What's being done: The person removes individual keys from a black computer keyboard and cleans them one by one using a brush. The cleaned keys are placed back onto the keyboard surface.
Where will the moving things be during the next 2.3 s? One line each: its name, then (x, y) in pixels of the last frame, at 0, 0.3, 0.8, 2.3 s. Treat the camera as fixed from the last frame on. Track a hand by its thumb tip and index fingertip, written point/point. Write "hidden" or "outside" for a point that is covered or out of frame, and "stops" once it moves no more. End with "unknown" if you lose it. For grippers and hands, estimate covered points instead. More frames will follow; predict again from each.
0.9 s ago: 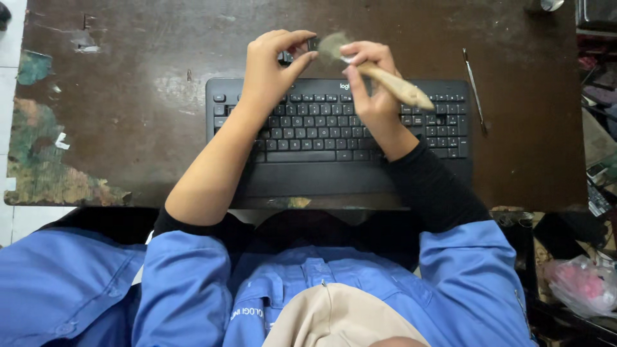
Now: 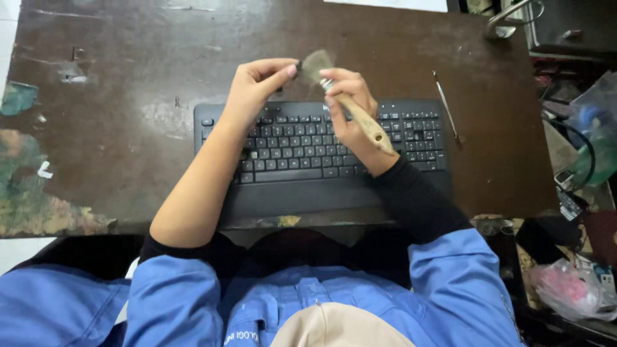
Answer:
wooden-handled paintbrush: (349, 104) (368, 71) (360, 117) (362, 123)
black keycap: (297, 67) (303, 73) (290, 77) (250, 153)
left hand: (294, 70)/(299, 68) (305, 84)/(305, 64) (290, 91)/(292, 73) (249, 167)/(249, 159)
right hand: (329, 95)/(330, 95) (357, 74)/(364, 64) (336, 107)/(344, 87) (259, 158)/(262, 153)

